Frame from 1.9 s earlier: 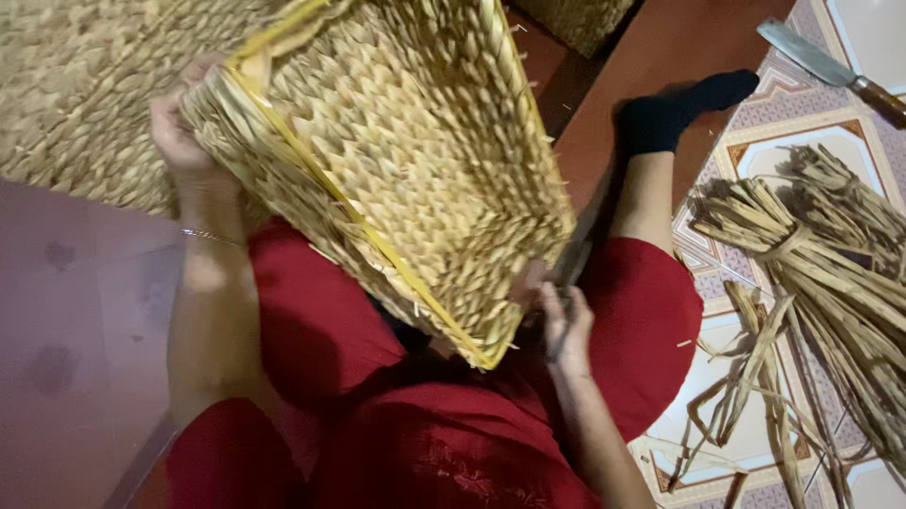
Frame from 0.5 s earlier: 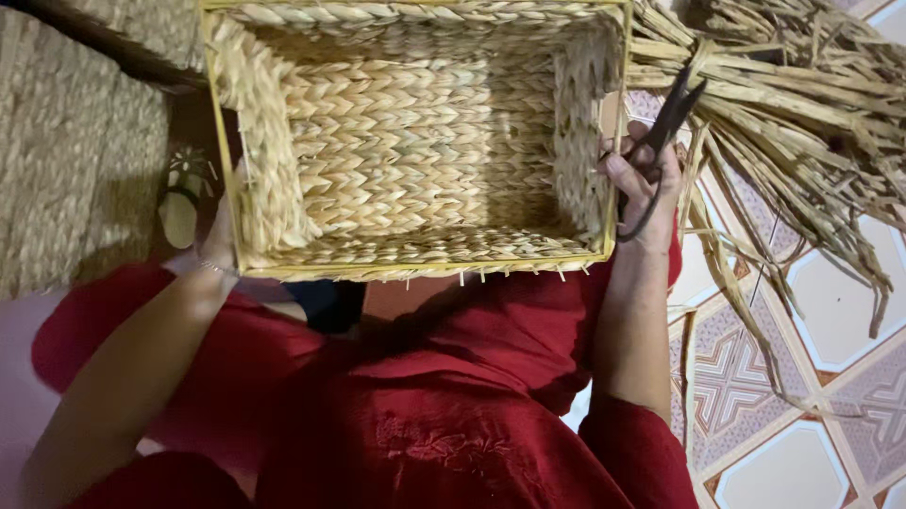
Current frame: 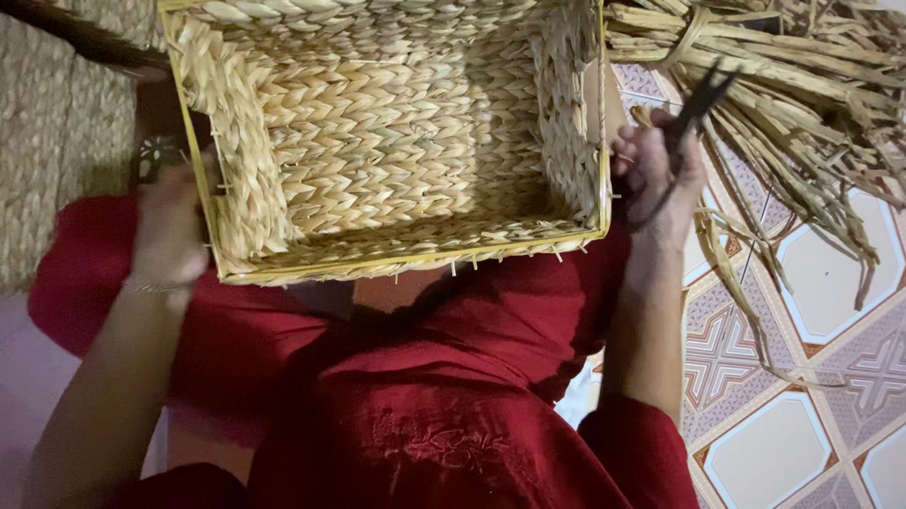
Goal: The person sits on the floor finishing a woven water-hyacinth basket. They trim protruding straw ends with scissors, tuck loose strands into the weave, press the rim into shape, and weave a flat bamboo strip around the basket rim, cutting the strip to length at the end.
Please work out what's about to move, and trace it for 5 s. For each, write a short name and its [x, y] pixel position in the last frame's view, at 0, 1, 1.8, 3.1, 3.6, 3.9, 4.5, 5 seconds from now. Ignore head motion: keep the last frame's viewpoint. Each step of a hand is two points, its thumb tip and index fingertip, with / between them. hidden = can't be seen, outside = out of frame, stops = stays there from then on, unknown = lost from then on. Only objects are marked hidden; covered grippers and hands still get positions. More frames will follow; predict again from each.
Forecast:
rectangular woven water-hyacinth basket with yellow rim: [396, 130] [407, 120] [406, 130] [409, 119] [407, 117] [410, 116] [397, 111] [392, 113]
black metal scissors: [675, 139] [654, 215] [580, 254] [693, 183] [713, 192] [701, 195] [595, 115] [581, 100]
left hand: [201, 169]/[217, 161] [498, 215]/[491, 216] [508, 208]/[500, 203] [525, 87]/[534, 87] [591, 45]/[587, 52] [590, 46]/[581, 57] [585, 49]/[572, 60] [582, 47]/[568, 55]
right hand: [651, 133]/[654, 120] [630, 232]/[631, 189] [569, 272]/[566, 208] [768, 164]/[667, 210] [775, 173]/[680, 182] [761, 177]/[670, 180] [621, 75]/[564, 108] [590, 74]/[550, 104]

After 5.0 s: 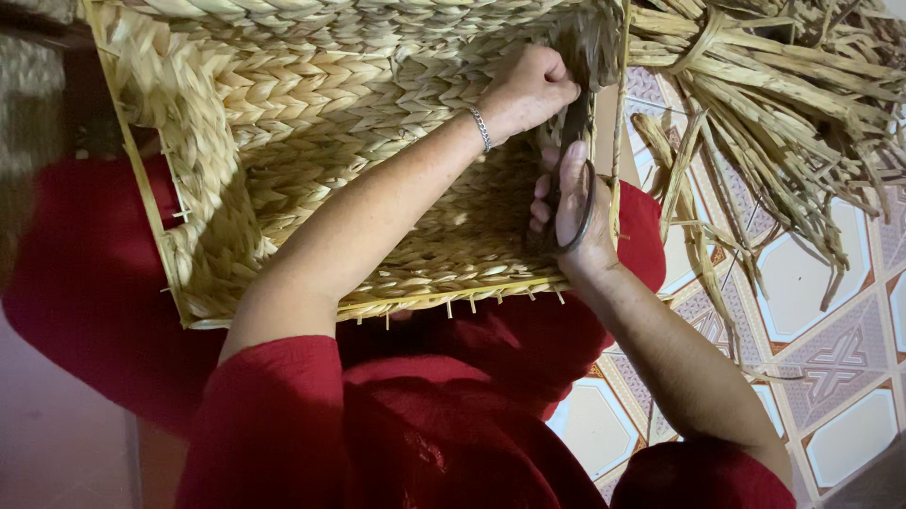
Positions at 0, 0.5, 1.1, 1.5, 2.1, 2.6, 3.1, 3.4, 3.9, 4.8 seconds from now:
rectangular woven water-hyacinth basket with yellow rim: [371, 148] [375, 149] [377, 148] [380, 146] [379, 148] [406, 143] [406, 151] [381, 171] [415, 150] [404, 158]
black metal scissors: [572, 163] [568, 152] [695, 213] [601, 186] [565, 130] [560, 137] [725, 216] [730, 276] [515, 205] [496, 255]
left hand: [574, 89]/[560, 95] [576, 74]/[563, 78] [494, 113]/[495, 110] [513, 148]/[528, 123] [514, 148]/[526, 142] [519, 117]/[516, 113] [295, 162]/[293, 144] [259, 264]/[242, 285] [321, 260]/[314, 265] [374, 261]/[374, 269]
right hand: [583, 145]/[540, 157] [582, 129]/[535, 158] [661, 223]/[709, 155] [610, 205]/[594, 156] [557, 171]/[561, 155] [557, 174]/[551, 164] [700, 220]/[710, 198] [719, 262]/[719, 256] [509, 238]/[502, 177] [502, 289]/[479, 230]

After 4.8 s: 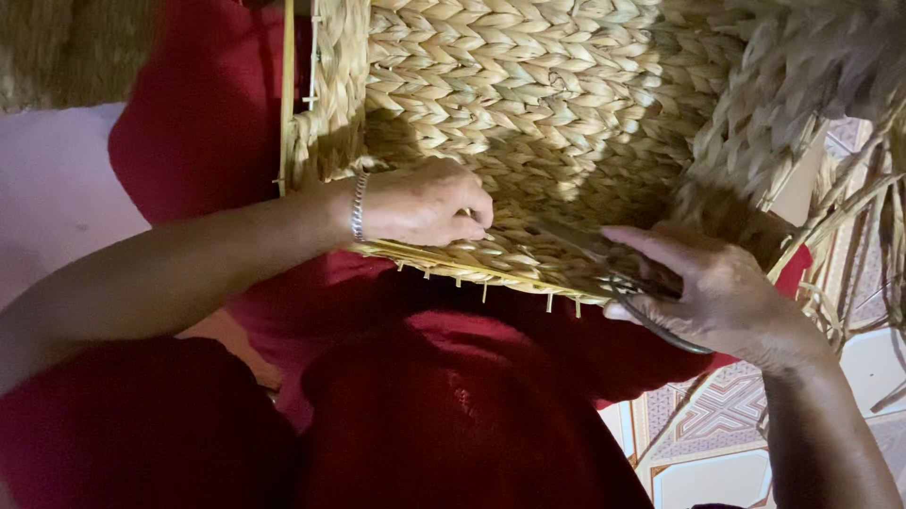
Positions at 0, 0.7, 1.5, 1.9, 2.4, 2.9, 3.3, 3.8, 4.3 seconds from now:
rectangular woven water-hyacinth basket with yellow rim: [559, 120] [560, 122] [565, 121] [567, 122] [563, 120] [548, 121] [525, 157] [548, 197] [608, 331]
black metal scissors: [623, 271] [569, 275] [630, 257] [529, 229] [461, 219] [523, 220] [875, 340] [723, 381] outside
left hand: [480, 225]/[476, 233] [492, 223]/[480, 229] [387, 129]/[404, 132] [397, 181]/[396, 184] [394, 134]/[396, 152] [405, 141]/[376, 137] [407, 324]/[400, 266] [420, 329]/[414, 316] [437, 382]/[414, 387]
right hand: [617, 312]/[613, 235] [564, 318]/[550, 234] [616, 307]/[613, 214] [526, 269]/[517, 194] [437, 253]/[431, 201] [497, 225]/[481, 177] [883, 357]/[893, 306] [722, 370]/[749, 366] [788, 467]/[814, 465]

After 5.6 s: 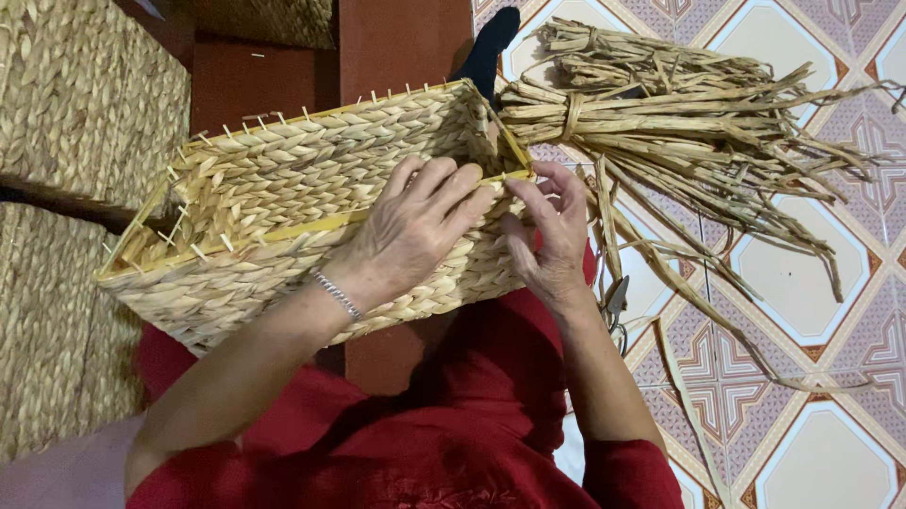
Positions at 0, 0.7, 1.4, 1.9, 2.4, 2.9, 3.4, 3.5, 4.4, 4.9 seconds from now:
rectangular woven water-hyacinth basket with yellow rim: [337, 212] [340, 203] [341, 220] [328, 222] [325, 220] [323, 227] [319, 230] [317, 229] [326, 228] [334, 237]
left hand: [460, 224]/[484, 189] [444, 231]/[466, 189] [415, 228]/[460, 198] [374, 245]/[377, 210] [368, 255]/[387, 210] [387, 256]/[380, 216] [355, 277]/[352, 235] [341, 270]/[336, 228] [359, 229]/[373, 214] [375, 236]/[382, 220]
right hand: [509, 218]/[512, 182] [517, 208]/[506, 185] [514, 211]/[500, 191] [460, 226]/[448, 202] [463, 227]/[431, 203] [454, 230]/[424, 210] [433, 248]/[410, 220] [428, 241]/[406, 218] [488, 228]/[488, 200] [490, 242]/[498, 211]

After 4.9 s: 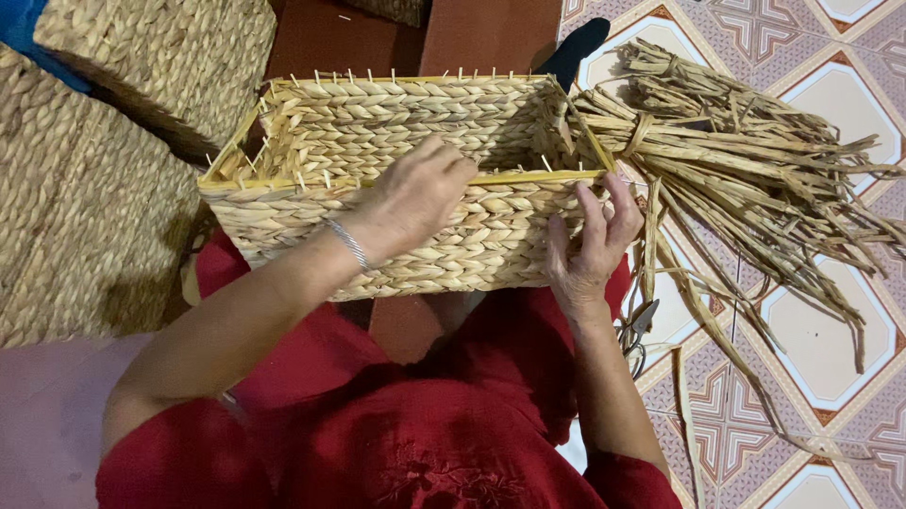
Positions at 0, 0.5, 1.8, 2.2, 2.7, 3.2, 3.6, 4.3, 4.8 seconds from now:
rectangular woven water-hyacinth basket with yellow rim: [411, 184] [408, 175] [403, 166] [375, 158] [360, 145] [359, 143] [344, 157] [352, 145] [353, 152]
left hand: [457, 186]/[466, 173] [458, 159]/[452, 169] [383, 133]/[383, 137] [347, 172]/[371, 148] [320, 158]/[325, 115] [244, 182]/[226, 159] [231, 194]/[224, 162] [255, 206]/[258, 167] [264, 199]/[263, 162]
right hand: [559, 217]/[581, 184] [551, 204]/[569, 179] [461, 211]/[459, 178] [390, 194]/[368, 165] [381, 182]/[347, 159] [380, 177]/[347, 156] [364, 195]/[328, 174] [359, 189]/[314, 160] [353, 192]/[309, 162]

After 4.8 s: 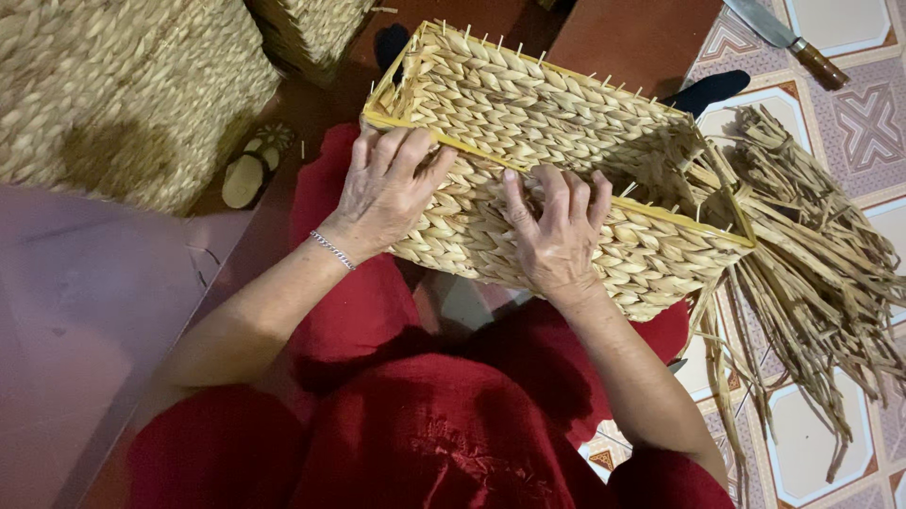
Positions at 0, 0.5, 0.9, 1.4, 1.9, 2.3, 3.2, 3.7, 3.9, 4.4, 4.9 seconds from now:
rectangular woven water-hyacinth basket with yellow rim: [546, 173] [544, 197] [546, 190] [542, 180] [547, 148] [542, 115] [530, 126] [531, 130] [517, 120] [520, 124] [527, 134]
left hand: [432, 181]/[451, 148] [431, 190]/[444, 158] [437, 198]/[460, 163] [428, 189]/[444, 157] [461, 132]/[467, 141] [466, 107]/[468, 108] [453, 119]/[452, 122] [422, 54]/[416, 52] [390, 104]/[385, 100] [396, 162]/[410, 118] [412, 176]/[412, 128]
right hand: [523, 207]/[508, 171] [514, 217]/[504, 185] [491, 210]/[481, 177] [502, 208]/[486, 181] [515, 173]/[523, 150] [518, 151]/[527, 135] [519, 148]/[523, 145] [520, 149]/[529, 128] [476, 145]/[482, 128] [461, 143]/[459, 125] [463, 157]/[455, 139]

